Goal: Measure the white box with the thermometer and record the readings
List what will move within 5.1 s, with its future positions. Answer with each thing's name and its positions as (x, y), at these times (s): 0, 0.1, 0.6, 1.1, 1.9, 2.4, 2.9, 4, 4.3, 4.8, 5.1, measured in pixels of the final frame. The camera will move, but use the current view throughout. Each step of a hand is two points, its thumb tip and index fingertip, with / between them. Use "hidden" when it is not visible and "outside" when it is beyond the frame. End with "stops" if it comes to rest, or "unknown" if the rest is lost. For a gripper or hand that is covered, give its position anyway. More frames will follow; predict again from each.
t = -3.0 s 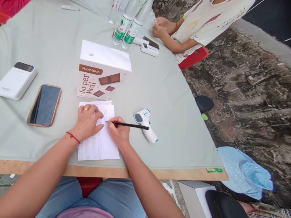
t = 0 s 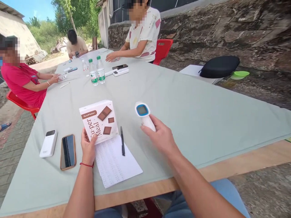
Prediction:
white Super Meal box: (99, 122) (98, 121) (97, 119) (98, 119) (95, 123) (88, 120) (92, 118) stops
white and blue infrared thermometer: hidden (134, 115) (110, 121) (112, 123) (129, 126) (153, 125) (157, 129) stops
black pen: (122, 141) (122, 141) (122, 141) (122, 141) (122, 141) (122, 141) (122, 148) (128, 142) stops
left hand: (94, 133)/(87, 126) (94, 133)/(88, 126) (95, 133)/(90, 126) (96, 134)/(91, 128) (94, 134)/(88, 127) (90, 132)/(80, 125) (92, 136)/(90, 136) (117, 151)/(114, 144) stops

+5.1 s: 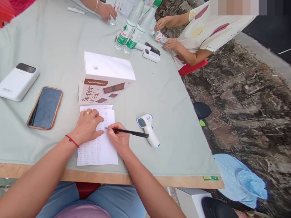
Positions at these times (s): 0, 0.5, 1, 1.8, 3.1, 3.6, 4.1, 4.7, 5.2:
white Super Meal box: (105, 79) (105, 79) (105, 79) (105, 79) (105, 79) (98, 80) (97, 76) (88, 78) (100, 94)
white and blue infrared thermometer: (148, 129) (148, 129) (148, 129) (148, 129) (148, 129) (148, 129) (143, 114) (160, 103) (127, 107)
black pen: (127, 131) (128, 131) (128, 131) (129, 131) (131, 136) (116, 140) stops
left hand: (102, 130)/(102, 122) (102, 130)/(102, 122) (102, 130)/(102, 122) (102, 130)/(102, 122) (101, 128)/(101, 122) (84, 101)/(68, 84) (92, 96)/(81, 79) (73, 86)/(75, 80) (89, 100)/(83, 90)
right hand: (109, 129)/(109, 130) (110, 128)/(110, 129) (110, 128)/(110, 129) (111, 128)/(111, 129) (117, 125)/(114, 123) (133, 118)/(135, 108) (137, 120)/(136, 118) (132, 113)/(123, 111) (117, 111)/(110, 119)

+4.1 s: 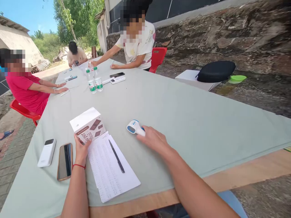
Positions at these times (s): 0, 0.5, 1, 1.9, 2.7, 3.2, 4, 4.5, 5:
white Super Meal box: (88, 126) (81, 133) (94, 136) (94, 134) (90, 130) (88, 128) stops
white and blue infrared thermometer: (138, 129) (108, 133) (106, 138) (107, 137) (110, 139) (139, 131) (144, 137) stops
black pen: (116, 156) (116, 156) (116, 156) (116, 156) (116, 156) (116, 156) (117, 157) (124, 154) (120, 152)
left hand: (92, 138)/(83, 131) (76, 142)/(78, 136) (90, 143)/(86, 137) (91, 144)/(87, 138) unknown
right hand: (139, 136)/(139, 134) (105, 142)/(105, 142) (105, 142)/(108, 149) (104, 144)/(107, 148) (108, 153)/(108, 153) (141, 139)/(142, 130) (121, 149)/(116, 148) (122, 145)/(117, 143) (117, 155)/(118, 157)

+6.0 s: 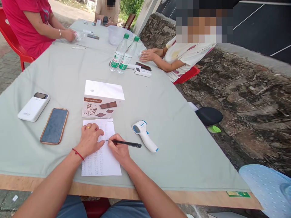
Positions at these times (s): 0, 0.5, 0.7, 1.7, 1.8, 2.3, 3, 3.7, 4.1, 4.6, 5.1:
white Super Meal box: (103, 99) (103, 99) (103, 99) (103, 99) (103, 99) (103, 99) (103, 99) (101, 96) (105, 104) (104, 102) (104, 107)
white and blue infrared thermometer: (145, 135) (145, 135) (145, 135) (145, 135) (145, 135) (145, 135) (145, 135) (145, 135) (145, 135) (149, 116) (126, 115)
black pen: (124, 143) (124, 142) (124, 143) (125, 142) (125, 142) (125, 143) (132, 146) (135, 146) stops
left hand: (102, 141)/(102, 136) (102, 140)/(102, 136) (103, 141)/(103, 136) (102, 141)/(102, 136) (102, 141)/(103, 136) (103, 141)/(102, 136) (97, 132)/(97, 132) (92, 116)/(81, 103) (90, 113)/(81, 106) (91, 115)/(82, 105) (91, 116)/(85, 107)
right hand: (109, 141)/(110, 143) (110, 140)/(111, 143) (110, 141)/(111, 143) (111, 141)/(112, 143) (111, 141)/(112, 143) (111, 140)/(112, 142) (117, 136)/(115, 136) (107, 123)/(107, 109) (126, 126)/(131, 116) (138, 121)/(133, 123) (117, 117)/(113, 126)

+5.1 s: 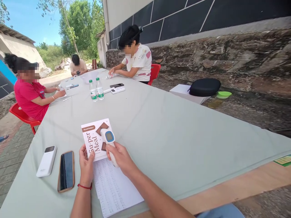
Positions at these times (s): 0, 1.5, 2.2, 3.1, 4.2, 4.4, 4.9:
white Super Meal box: (98, 139) (86, 137) (92, 135) stops
white and blue infrared thermometer: (109, 140) (140, 145) (152, 151) stops
black pen: (129, 162) (129, 162) (123, 161) (123, 167) stops
left hand: (92, 151)/(87, 144) (89, 150)/(75, 145) (89, 152)/(81, 149) (118, 174)/(115, 164) stops
right hand: (106, 144)/(108, 152) (141, 153)/(141, 143) (130, 157)/(124, 152) (121, 165)/(119, 163) (121, 169)/(122, 171) stops

